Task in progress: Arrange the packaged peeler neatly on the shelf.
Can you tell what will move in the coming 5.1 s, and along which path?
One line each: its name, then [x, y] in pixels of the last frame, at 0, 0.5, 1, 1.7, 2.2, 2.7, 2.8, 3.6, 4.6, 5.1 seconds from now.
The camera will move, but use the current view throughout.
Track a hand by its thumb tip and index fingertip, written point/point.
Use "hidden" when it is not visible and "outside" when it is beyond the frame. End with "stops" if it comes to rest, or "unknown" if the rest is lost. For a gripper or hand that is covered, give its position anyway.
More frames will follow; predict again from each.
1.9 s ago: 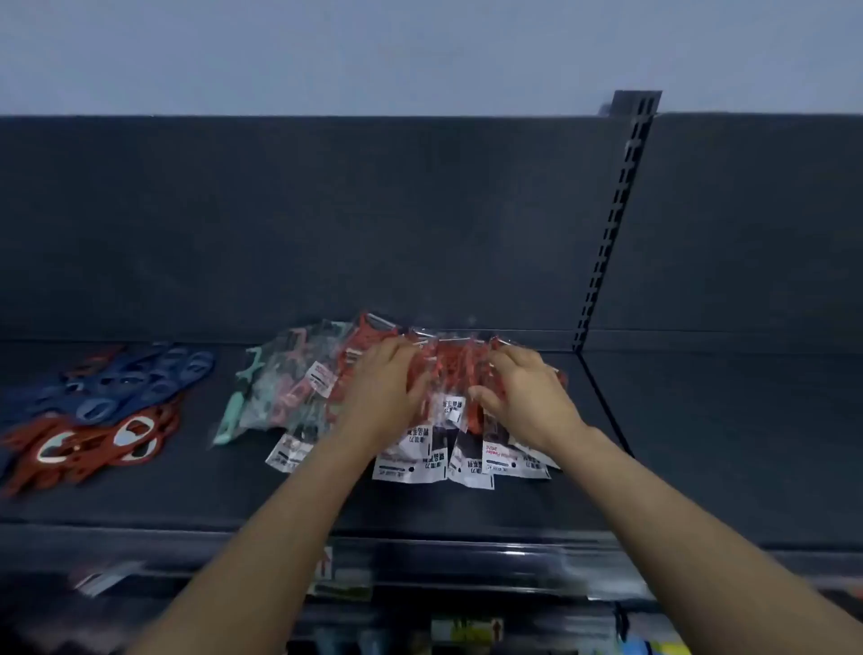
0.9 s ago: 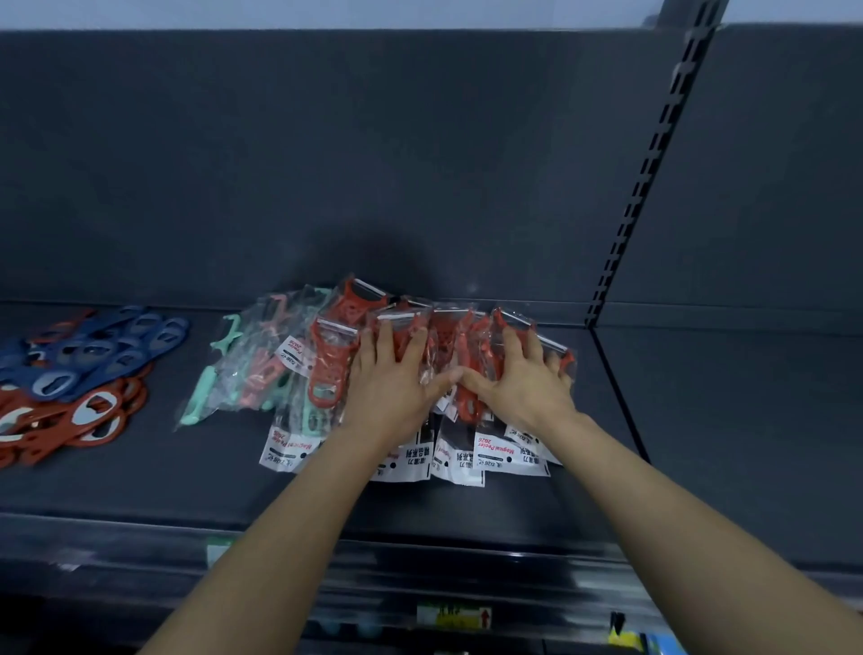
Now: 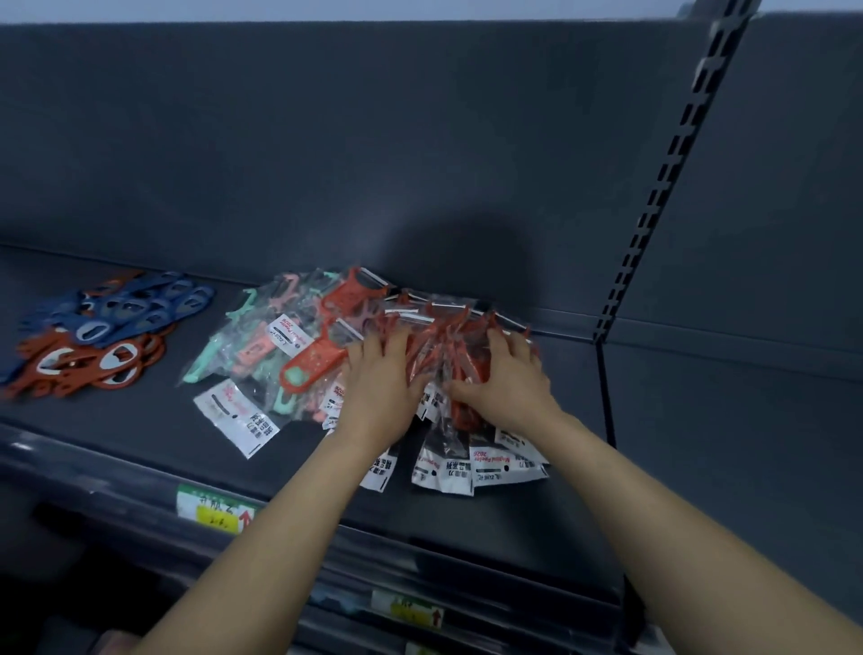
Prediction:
bunch of packaged red peelers: [402, 371] [399, 359] [449, 345] [463, 323] [665, 386] [810, 419] [844, 423] outside outside outside
bunch of packaged red peelers: [485, 381] [484, 379] [526, 380] [582, 370] [832, 421] outside outside outside outside outside
packaged red peeler: hidden hidden hidden hidden [729, 403] outside outside outside outside outside
left hand: [426, 366]/[404, 316] [411, 358]/[381, 327] [462, 350]/[414, 308] [484, 329]/[456, 294] [709, 387]/[665, 343] outside/[817, 374] outside/[848, 377] outside outside outside
right hand: [439, 380]/[492, 323] [453, 393]/[498, 324] [516, 370]/[537, 343] [572, 349]/[599, 319] [820, 398]/[832, 370] outside outside outside outside outside

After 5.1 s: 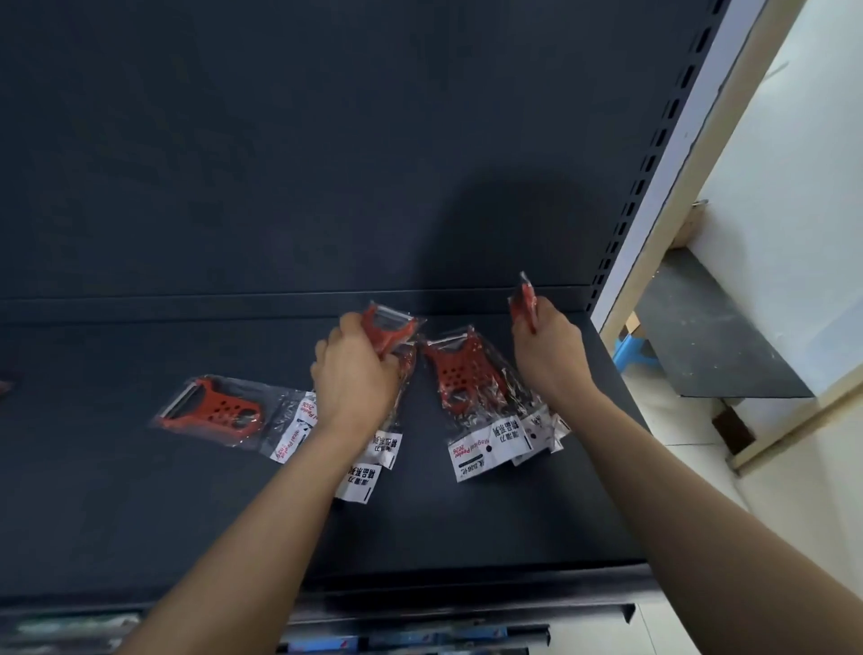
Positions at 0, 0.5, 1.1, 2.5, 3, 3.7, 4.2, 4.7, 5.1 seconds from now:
packaged red peeler: hidden [589, 374] [544, 383] [562, 356] [555, 361] [555, 361] hidden hidden hidden
packaged red peeler: hidden [511, 357] [470, 350] [507, 358] [507, 358] [507, 358] hidden hidden hidden
packaged red peeler: hidden hidden hidden hidden [393, 366] [411, 341] [554, 355] [565, 356] [562, 355]
packaged red peeler: hidden hidden hidden hidden [349, 411] [349, 380] [497, 359] [514, 356] [513, 353]
left hand: [385, 349]/[360, 324] [520, 347]/[501, 332] [461, 345]/[453, 324] [480, 339]/[474, 316] [364, 377]/[344, 357] [352, 344]/[337, 351] [509, 327]/[490, 336] [521, 334]/[502, 333] [519, 336]/[501, 327]
right hand: [517, 305]/[517, 321] [555, 341]/[560, 339] [543, 359]/[545, 345] [541, 332]/[541, 319] [383, 380]/[408, 348] [407, 343]/[431, 332] [551, 349]/[577, 353] [552, 343]/[570, 327] [549, 349]/[555, 333]

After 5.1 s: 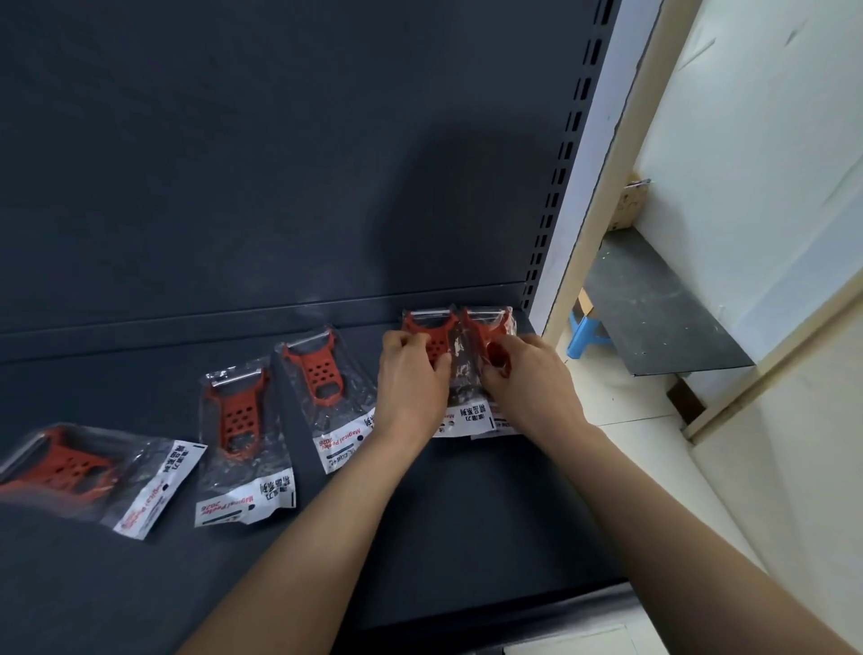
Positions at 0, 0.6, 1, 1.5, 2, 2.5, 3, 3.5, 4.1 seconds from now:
packaged red peeler: [88, 477] [88, 477] [88, 477] [88, 477] [101, 477] [191, 418] [273, 392] [355, 372] [374, 374]
packaged red peeler: [243, 439] [252, 432] [253, 428] [285, 411] [259, 406] [304, 377] [363, 380] [423, 371] [434, 369]
packaged red peeler: [328, 392] [324, 393] [340, 390] [361, 380] [357, 385] [357, 385] hidden hidden hidden
left hand: [446, 347]/[429, 337] [260, 414]/[244, 396] [266, 423]/[271, 401] [302, 406]/[286, 393] [108, 454]/[80, 438] [182, 415]/[184, 400] [270, 382]/[269, 368] [358, 351]/[348, 333] [390, 370]/[373, 340]
right hand: [479, 358]/[487, 339] [310, 394]/[331, 364] [323, 397]/[345, 383] [326, 379]/[347, 361] [222, 417]/[246, 372] [296, 379]/[309, 354] [354, 369]/[367, 363] [427, 335]/[436, 334] [479, 341]/[480, 327]

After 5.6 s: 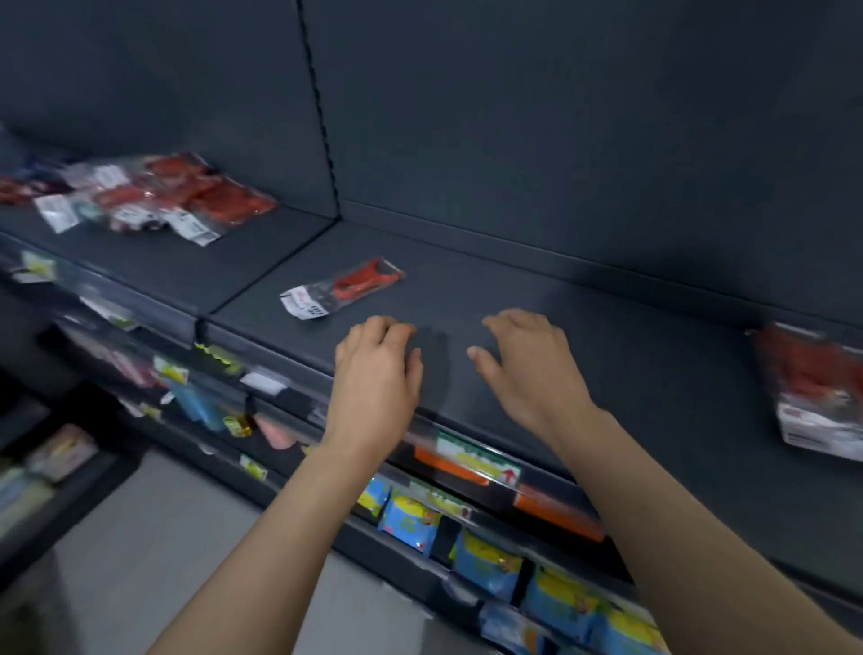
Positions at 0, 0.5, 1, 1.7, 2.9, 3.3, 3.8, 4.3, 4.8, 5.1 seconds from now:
bunch of packaged red peelers: [182, 200] [182, 200] [182, 200] [182, 200] [193, 202] [167, 174] [158, 186] [154, 164] [190, 198] [194, 185]
bunch of packaged red peelers: [227, 207] [227, 207] [227, 207] [227, 207] [236, 216] [236, 207] [212, 200] [225, 200] [226, 219] [235, 227]
left hand: [409, 350]/[406, 334] [230, 313]/[226, 298] [122, 252]/[119, 240] [125, 211]/[128, 201] [198, 204]/[196, 166] [173, 168]/[175, 152] [162, 176]/[148, 146] [155, 150]/[150, 124] [188, 190]/[195, 183] [196, 173]/[200, 171]
right hand: [472, 342]/[483, 323] [281, 290]/[295, 274] [177, 237]/[195, 225] [163, 203]/[186, 198] [227, 214]/[263, 188] [227, 199]/[267, 182] [199, 192]/[237, 185] [214, 195]/[245, 186] [214, 218]/[251, 199] [222, 225]/[263, 201]

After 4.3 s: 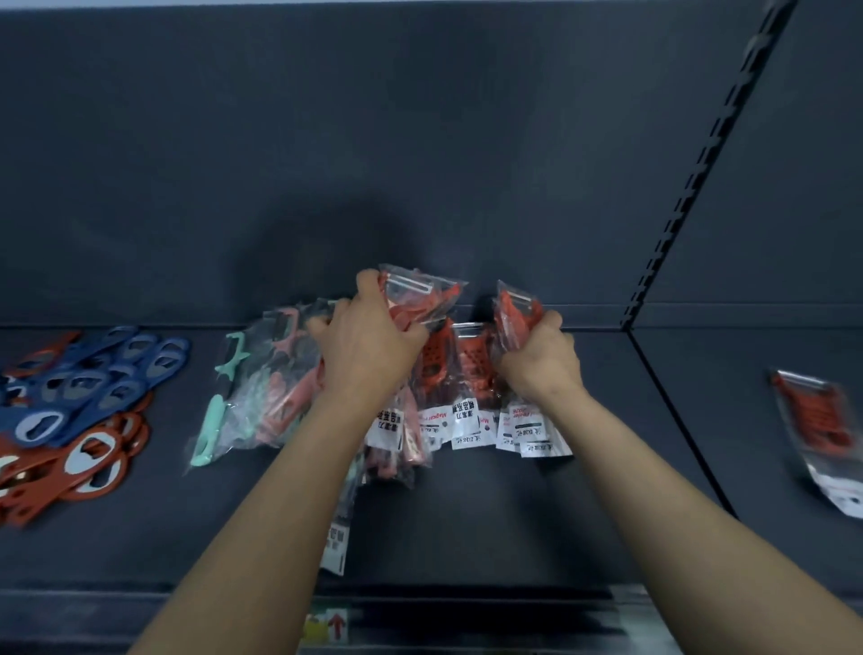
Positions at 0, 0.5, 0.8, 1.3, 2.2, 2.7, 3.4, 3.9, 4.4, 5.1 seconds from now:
packaged red peeler: [820, 432] [820, 432] [820, 432] [820, 432] [820, 432] outside hidden hidden hidden hidden
bunch of packaged red peelers: [405, 338] [493, 376] [537, 360] [456, 450] [561, 468] [641, 470] outside outside outside outside
bunch of packaged red peelers: [523, 358] [594, 395] [631, 405] [554, 395] [669, 397] [805, 434] outside outside outside outside
left hand: [414, 318]/[379, 275] [514, 368]/[485, 349] [560, 344]/[536, 334] [477, 460]/[438, 412] [585, 453]/[540, 429] [663, 488]/[631, 442] outside outside outside outside
right hand: [500, 354]/[537, 326] [573, 399]/[618, 351] [609, 409]/[652, 351] [539, 403]/[551, 334] [660, 407]/[685, 331] [785, 437]/[843, 392] outside outside outside outside

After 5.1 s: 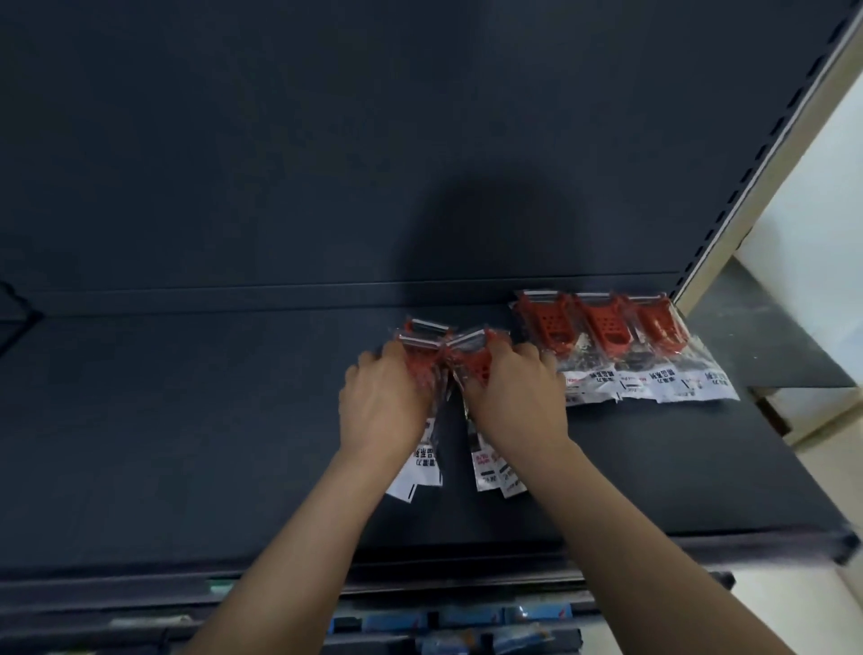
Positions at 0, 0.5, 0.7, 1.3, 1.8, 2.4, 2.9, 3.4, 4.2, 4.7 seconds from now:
bunch of packaged red peelers: [419, 392] [410, 379] [436, 346] [614, 316] [626, 332] [624, 335] stops
bunch of packaged red peelers: [481, 392] [485, 383] [504, 355] [664, 330] [671, 333] [664, 335] [688, 326] [682, 335] stops
packaged red peeler: hidden hidden hidden [501, 400] [501, 400] [501, 400] [501, 400] [498, 409] [480, 386] [510, 353]
packaged red peeler: hidden hidden hidden [541, 392] [541, 392] [541, 392] [541, 392] [539, 406] [523, 400] [552, 353]
left hand: [425, 372]/[402, 358] [422, 347]/[400, 333] [451, 327]/[437, 327] [629, 306]/[609, 305] [646, 313]/[611, 312] [640, 342]/[619, 333] [614, 310]/[598, 295] [516, 381]/[485, 367] [478, 385]/[464, 361] [523, 330]/[508, 330]
right hand: [472, 369]/[495, 343] [492, 346]/[500, 345] [501, 324]/[512, 305] [663, 297]/[669, 309] [669, 299]/[665, 311] [659, 320]/[655, 318] [647, 291]/[644, 278] [509, 349]/[518, 334] [519, 379]/[511, 353] [550, 318]/[554, 298]

